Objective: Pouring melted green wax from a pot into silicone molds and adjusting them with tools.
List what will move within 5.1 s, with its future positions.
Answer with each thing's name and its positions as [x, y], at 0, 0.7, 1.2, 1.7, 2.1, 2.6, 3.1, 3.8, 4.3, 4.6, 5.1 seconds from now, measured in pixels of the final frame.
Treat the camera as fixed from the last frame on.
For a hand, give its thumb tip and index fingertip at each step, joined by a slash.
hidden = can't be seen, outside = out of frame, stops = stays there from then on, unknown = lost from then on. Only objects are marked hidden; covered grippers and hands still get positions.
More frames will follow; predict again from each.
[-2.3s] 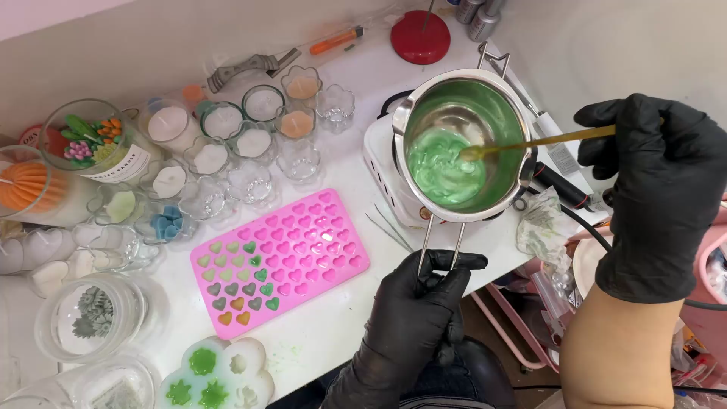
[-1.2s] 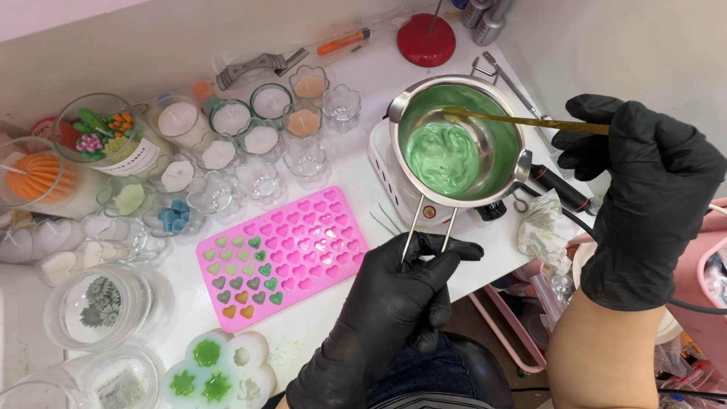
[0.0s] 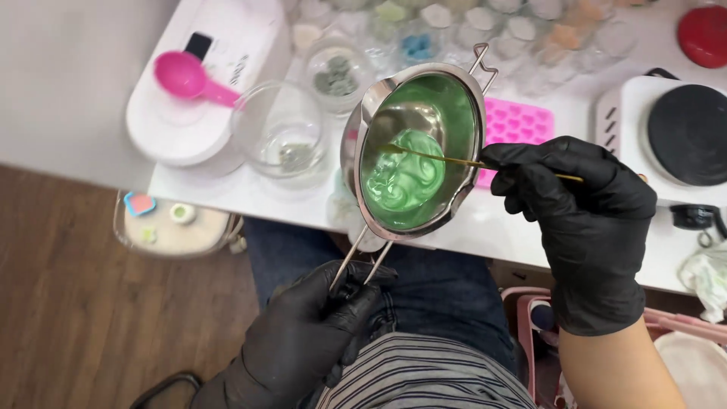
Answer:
stainless steel melting pot: [416, 151] [388, 136] [387, 121] [377, 98] [377, 102] [401, 125] [425, 145] [436, 154] [433, 155] [438, 155] [442, 154]
long gold stirring spoon: [483, 165] [444, 185] [438, 173] [438, 173] [438, 173] [438, 173] [476, 192] [531, 206] [528, 205] [533, 203] [535, 203]
translucent flower-shaped silicone mold: [354, 216] [354, 216] [354, 216] [371, 208] [402, 215] [426, 228] stops
left hand: [377, 298]/[387, 273] [344, 273]/[353, 250] [340, 280]/[353, 269] [332, 271]/[344, 267] [330, 274]/[348, 262] [351, 272]/[359, 261] [369, 279]/[375, 250] [375, 287]/[375, 251] [371, 280]/[370, 245] stops
right hand: [522, 172]/[517, 161] [515, 157]/[499, 159] [454, 211]/[453, 192] [405, 215]/[420, 195] [443, 225]/[468, 223] [477, 226]/[499, 207] [517, 182]/[514, 164] [613, 219]/[578, 213] [603, 213]/[568, 208] stops

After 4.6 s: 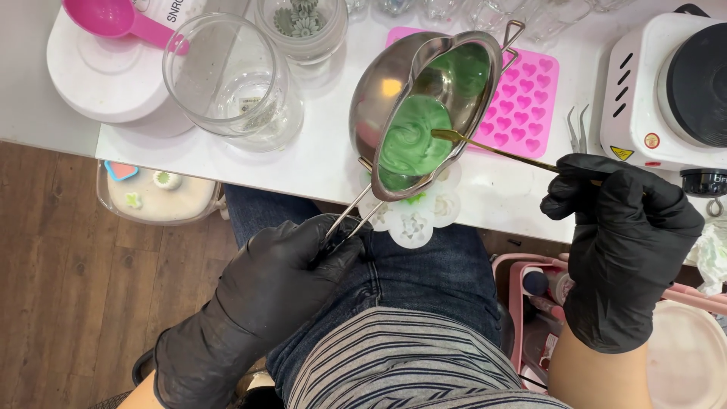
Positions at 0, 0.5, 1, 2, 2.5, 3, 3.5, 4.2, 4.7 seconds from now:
stainless steel melting pot: [429, 115] [434, 113] [440, 109] [440, 106] [441, 105] [434, 99] [418, 93] [408, 92] [391, 146]
long gold stirring spoon: [529, 161] [533, 161] [538, 157] [540, 155] [538, 155] [540, 153] [542, 154] [536, 156] [487, 185]
left hand: [353, 253]/[351, 224] [355, 252]/[353, 220] [356, 249]/[352, 219] [354, 250]/[350, 216] [356, 248]/[352, 216] [356, 246]/[357, 211] [352, 246]/[358, 216] [350, 247]/[355, 211] [326, 306]/[319, 272]
right hand: [620, 177]/[579, 173] [617, 182]/[581, 174] [624, 182]/[583, 171] [620, 178]/[581, 167] [625, 175]/[585, 169] [626, 177]/[581, 167] [626, 177]/[580, 167] [625, 176]/[581, 167] [615, 191]/[563, 182]

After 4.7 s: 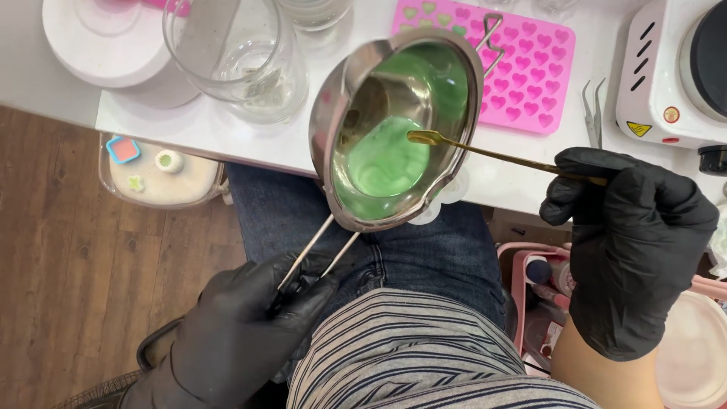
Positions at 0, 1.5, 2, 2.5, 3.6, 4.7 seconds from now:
stainless steel melting pot: [398, 130] [406, 145] [410, 141] stops
right hand: [633, 178]/[576, 170] [611, 181]/[565, 171] stops

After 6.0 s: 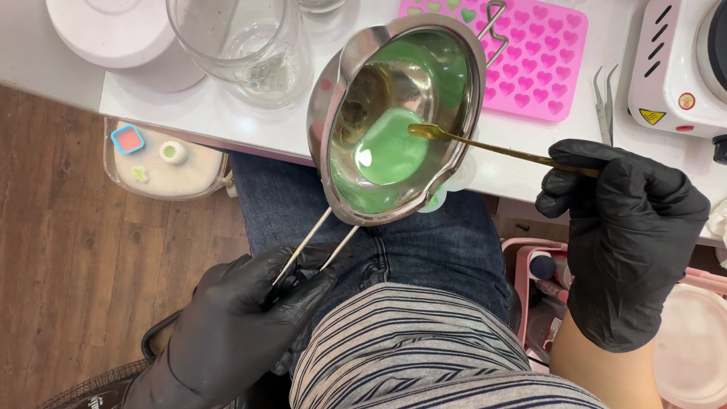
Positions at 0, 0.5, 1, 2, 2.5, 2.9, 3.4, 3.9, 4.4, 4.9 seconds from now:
stainless steel melting pot: [398, 119] [434, 117] [439, 114] [442, 111] [441, 110] [442, 110] [442, 113] [442, 114] [444, 111] [446, 109]
long gold stirring spoon: [509, 152] [517, 150] [527, 155] stops
left hand: [325, 290]/[328, 252] [354, 275]/[348, 238] [354, 268]/[347, 231] [352, 268]/[345, 224] [349, 270]/[343, 226] [351, 270]/[346, 227] [349, 270]/[347, 224] [348, 270]/[344, 224] [350, 270]/[347, 222] [355, 267]/[352, 224]

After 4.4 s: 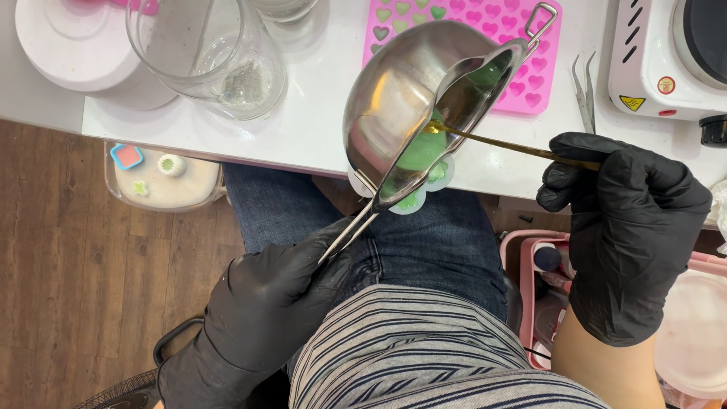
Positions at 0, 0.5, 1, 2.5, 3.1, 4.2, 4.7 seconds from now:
stainless steel melting pot: [428, 107] [430, 105] [414, 102] [329, 118] [342, 125] [351, 122] [352, 122]
long gold stirring spoon: [520, 148] [516, 146] [510, 146] [464, 142] [463, 148] [470, 148] [472, 148]
left hand: [342, 271]/[337, 223] [346, 268]/[341, 226] [341, 268]/[337, 229] [289, 290]/[276, 254] [296, 290]/[279, 254] [299, 293]/[290, 245] [299, 294]/[291, 247]
right hand: [619, 164]/[571, 156] [619, 155]/[570, 156] [624, 156]/[576, 154] [560, 147]/[527, 147] [552, 149]/[523, 150] stops

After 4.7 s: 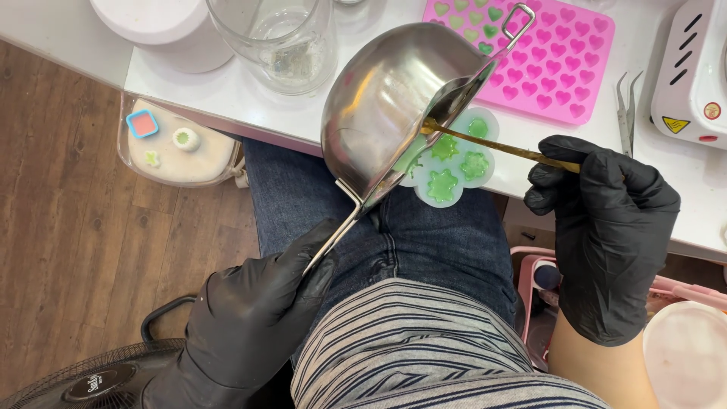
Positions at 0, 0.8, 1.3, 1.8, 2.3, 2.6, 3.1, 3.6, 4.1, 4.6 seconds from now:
stainless steel melting pot: [402, 109] [406, 109] [410, 110] [415, 113] [415, 113] [420, 118] [406, 114] [379, 108] [375, 110] [371, 119]
left hand: [326, 273]/[327, 224] [328, 273]/[327, 221] [327, 276]/[326, 223] [327, 279]/[327, 223] [327, 277]/[328, 224] [328, 278]/[327, 224] [327, 272]/[329, 222] [318, 273]/[308, 235] stops

